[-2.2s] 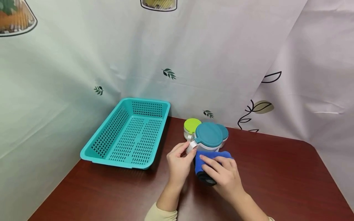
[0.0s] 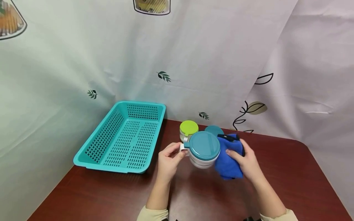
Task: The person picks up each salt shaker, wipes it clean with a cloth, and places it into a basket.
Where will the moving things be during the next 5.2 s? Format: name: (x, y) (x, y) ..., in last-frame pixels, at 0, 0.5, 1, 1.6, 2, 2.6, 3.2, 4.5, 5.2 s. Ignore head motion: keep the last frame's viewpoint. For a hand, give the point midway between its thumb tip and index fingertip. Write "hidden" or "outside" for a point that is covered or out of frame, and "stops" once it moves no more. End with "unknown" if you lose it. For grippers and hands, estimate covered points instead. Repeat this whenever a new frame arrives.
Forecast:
salt shaker with teal lid: (204, 150) (210, 155) (220, 162) (215, 159) (211, 154) (210, 155) (206, 162) (208, 163) (207, 160)
blue cloth with black trim: (230, 157) (232, 146) (224, 142) (216, 137) (226, 138) (227, 142) (204, 144) (208, 146) (215, 145)
left hand: (184, 150) (189, 153) (200, 158) (194, 154) (192, 153) (193, 153) (195, 154) stops
right hand: (230, 143) (226, 134) unknown

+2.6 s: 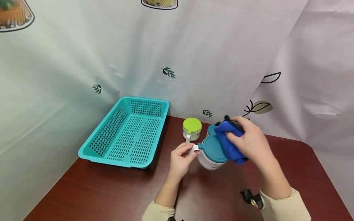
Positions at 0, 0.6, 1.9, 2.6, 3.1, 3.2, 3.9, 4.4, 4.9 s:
salt shaker with teal lid: (213, 153) (209, 160) (211, 162) (210, 158) (209, 158) (208, 159) (208, 140) (201, 107) (169, 80)
blue cloth with black trim: (231, 141) (207, 142) (212, 144) (219, 143) (215, 142) (211, 142) (262, 139) (267, 150) (272, 156)
left hand: (196, 151) (198, 151) (201, 152) (200, 152) (199, 151) (198, 151) (188, 139) (180, 106) (149, 79)
right hand: (226, 127) (205, 130) (210, 130) (218, 129) (215, 129) (212, 129) (265, 126) (272, 141) (278, 147)

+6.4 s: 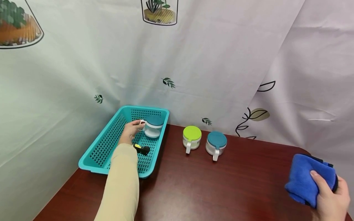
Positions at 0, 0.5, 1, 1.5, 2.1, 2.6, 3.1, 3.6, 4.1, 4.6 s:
blue cloth with black trim: (309, 179) (313, 180) (315, 181) (292, 174) (288, 175) (283, 176) (272, 173) (259, 169) (238, 159) (223, 159)
left hand: (139, 123) (138, 126) (136, 116) (189, 119) (217, 155) (205, 151) (206, 150) (206, 147) (203, 141) (206, 140)
right hand: (323, 174) (326, 175) (325, 175) (300, 167) (295, 168) (291, 169) (278, 164) (264, 159) (239, 158) (220, 160)

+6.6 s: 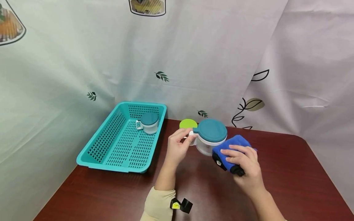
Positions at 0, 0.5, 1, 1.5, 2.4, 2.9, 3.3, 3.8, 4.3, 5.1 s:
salt shaker with teal lid: (211, 136) (209, 140) (212, 142) (215, 144) (215, 148) (216, 150) (214, 148) (213, 147) (213, 149) (214, 157)
blue cloth with black trim: (232, 154) (235, 152) (240, 154) (242, 149) (237, 146) (237, 148) (237, 150) (238, 150) (234, 144) (228, 136)
left hand: (193, 135) (190, 135) (193, 136) (195, 139) (198, 142) (198, 142) (195, 141) (194, 141) (194, 142) (191, 143)
right hand: (226, 162) (232, 159) (247, 144) (243, 138) (240, 137) (240, 139) (238, 141) (239, 140) (233, 135) (222, 132)

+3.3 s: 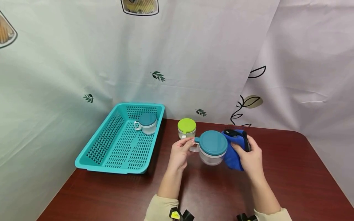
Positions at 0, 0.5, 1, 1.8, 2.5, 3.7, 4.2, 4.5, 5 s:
salt shaker with teal lid: (212, 147) (212, 147) (211, 148) (212, 156) (214, 156) (215, 160) (209, 152) (208, 149) (208, 148)
blue cloth with black trim: (236, 149) (236, 148) (232, 143) (226, 135) (218, 137) (227, 145) (227, 147) (229, 145) (234, 147)
left hand: (193, 140) (192, 140) (191, 142) (189, 143) (191, 145) (193, 147) (186, 145) stops
right hand: (236, 139) (237, 138) (231, 133) (220, 131) (213, 135) (210, 139) (219, 135) (228, 133) (237, 137)

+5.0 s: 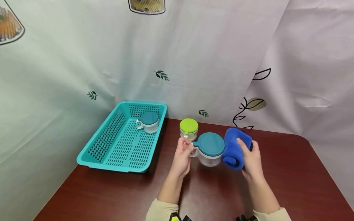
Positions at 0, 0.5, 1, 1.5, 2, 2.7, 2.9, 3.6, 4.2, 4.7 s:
salt shaker with teal lid: (210, 149) (207, 144) (205, 140) (204, 136) (208, 134) (207, 135) (208, 135) (208, 138) stops
blue cloth with black trim: (236, 149) (231, 152) (227, 156) (224, 156) (223, 155) (212, 158) (216, 158) (233, 149) (233, 152) (225, 161)
left hand: (187, 144) (186, 142) (185, 141) (187, 141) (193, 143) (193, 144) (192, 144) (191, 144) (194, 145) (195, 147)
right hand: (240, 139) (238, 145) (234, 151) (228, 151) (228, 150) (214, 163) (218, 162) (231, 152) (230, 153) (225, 160)

